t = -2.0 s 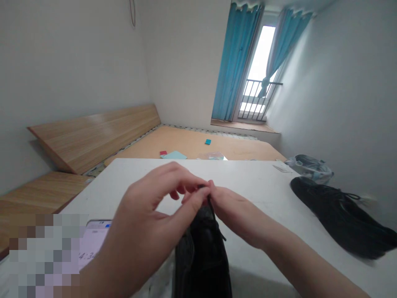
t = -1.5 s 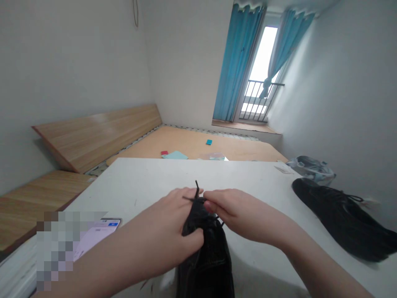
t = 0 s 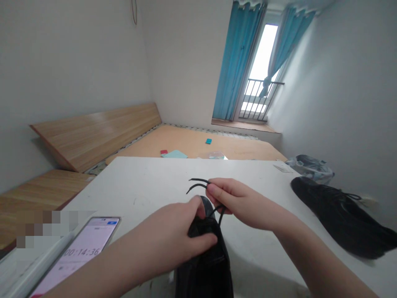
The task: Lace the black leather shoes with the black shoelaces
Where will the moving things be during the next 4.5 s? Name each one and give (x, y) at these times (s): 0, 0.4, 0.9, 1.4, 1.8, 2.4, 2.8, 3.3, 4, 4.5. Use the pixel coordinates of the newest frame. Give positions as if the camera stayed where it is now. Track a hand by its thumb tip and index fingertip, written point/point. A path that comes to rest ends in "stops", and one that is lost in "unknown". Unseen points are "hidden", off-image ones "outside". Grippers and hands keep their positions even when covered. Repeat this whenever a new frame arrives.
black shoelace: (214, 207) (224, 211) (205, 216) (218, 232) (220, 235) (222, 237) (222, 236) (219, 227) (217, 221) (218, 226)
left hand: (211, 237)/(205, 223) (224, 220)/(222, 231) (165, 151)/(175, 146) (213, 239)/(219, 246) (214, 243)/(218, 246) (211, 240)/(212, 246) (214, 235)/(213, 246) (206, 228)/(212, 238) (210, 220)/(215, 236) (214, 236)/(209, 246)
right hand: (204, 186)/(214, 203) (206, 180)/(215, 194) (236, 150)/(235, 157) (234, 234)/(242, 249) (236, 239)/(242, 257) (232, 238)/(228, 242) (240, 245)/(239, 240) (247, 253)/(243, 248) (230, 241)/(234, 261) (225, 240)/(230, 254)

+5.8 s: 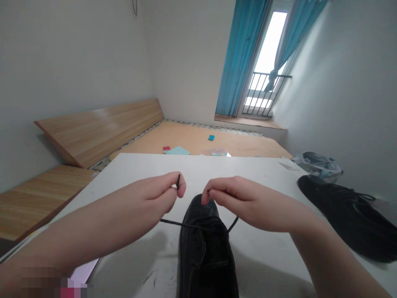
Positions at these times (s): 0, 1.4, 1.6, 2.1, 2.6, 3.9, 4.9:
black leather shoe: (207, 250) (207, 250) (207, 250) (207, 250) (207, 250) (208, 260) (207, 258)
black shoelace: (205, 227) (202, 225) (209, 210) (210, 214) (213, 214) (238, 236) (222, 191)
left hand: (182, 187)/(182, 203) (192, 225)/(183, 247) (205, 192)/(207, 211) (210, 181)/(207, 187) (209, 182)/(209, 187) (223, 257)/(224, 225) (220, 197)/(219, 224)
right hand: (212, 194)/(207, 210) (210, 223)/(210, 225) (211, 185)/(215, 189) (211, 171)/(210, 183) (209, 187)/(215, 204) (262, 150)/(278, 177) (231, 147)/(224, 157)

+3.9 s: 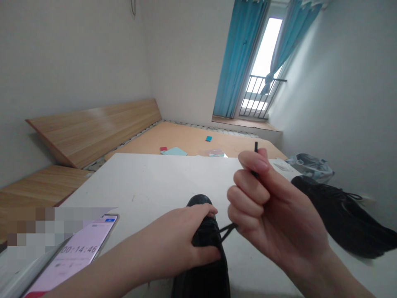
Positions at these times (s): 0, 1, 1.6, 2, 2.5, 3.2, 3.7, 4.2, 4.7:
black shoelace: (226, 229) (216, 190) (206, 204) (205, 207) (212, 198) (207, 229) (208, 231) (206, 229) (208, 233)
left hand: (216, 253)/(218, 223) (214, 196)/(212, 222) (200, 179)/(203, 195) (208, 188)/(212, 214) (208, 199)/(206, 227) (193, 232)/(194, 227) (188, 237)/(187, 254) (195, 208)/(193, 223) (205, 228)/(194, 258)
right hand: (250, 149)/(265, 175) (225, 147)/(218, 157) (215, 218)/(222, 222) (205, 210)/(205, 223) (216, 176)/(220, 188) (225, 234)/(221, 230) (224, 225)/(235, 241) (239, 237)/(221, 234) (213, 217)/(215, 248)

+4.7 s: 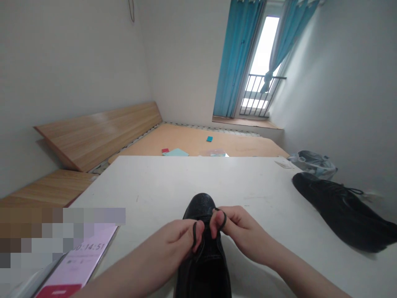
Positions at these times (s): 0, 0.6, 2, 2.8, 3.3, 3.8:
black leather shoe: (203, 252) (203, 252) (203, 252) (203, 252) (205, 243) (258, 229)
black shoelace: (207, 226) (212, 225) (209, 223) (206, 226) (208, 225) (253, 198)
left hand: (204, 221)/(195, 250) (212, 234)/(216, 246) (200, 221)/(186, 237) (198, 225)/(184, 250) (196, 223)/(191, 239) (209, 270)/(221, 232)
right hand: (212, 211)/(214, 241) (212, 228)/(214, 251) (236, 233)/(232, 243) (242, 231)/(238, 238) unknown

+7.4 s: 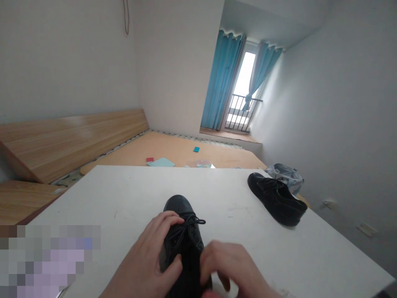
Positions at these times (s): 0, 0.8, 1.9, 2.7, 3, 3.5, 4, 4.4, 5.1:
left hand: (170, 252)/(182, 223) (171, 237)/(177, 240) (161, 219)/(165, 222) (171, 241)/(181, 237) (168, 253)/(171, 244) (159, 213)/(155, 242) (176, 227)/(183, 223) (175, 225)/(176, 229) (174, 223)/(173, 232)

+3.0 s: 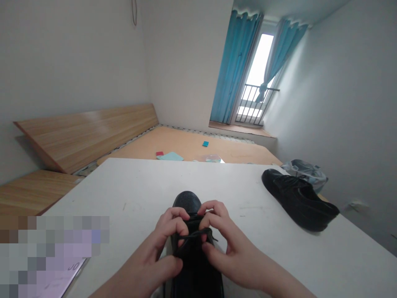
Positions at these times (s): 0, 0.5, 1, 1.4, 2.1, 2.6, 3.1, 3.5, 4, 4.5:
black shoelace: (194, 234) (202, 230) (196, 223) (195, 225) (195, 225) (196, 223) stops
left hand: (175, 259)/(178, 248) (164, 212)/(160, 246) (183, 229)/(191, 223) (182, 226)/(183, 230) (181, 224)/(181, 234) (182, 228)/(182, 226) (183, 224)/(180, 232) (178, 223)/(178, 227) (173, 233)/(176, 227) (171, 217)/(165, 238)
right hand: (208, 248)/(205, 243) (236, 197)/(243, 218) (204, 223)/(203, 221) (212, 232)/(210, 229) (207, 224)/(209, 225) (209, 217)/(207, 221) (207, 219)/(211, 223) (207, 216)/(209, 222) (218, 219)/(215, 220) (217, 214)/(220, 227)

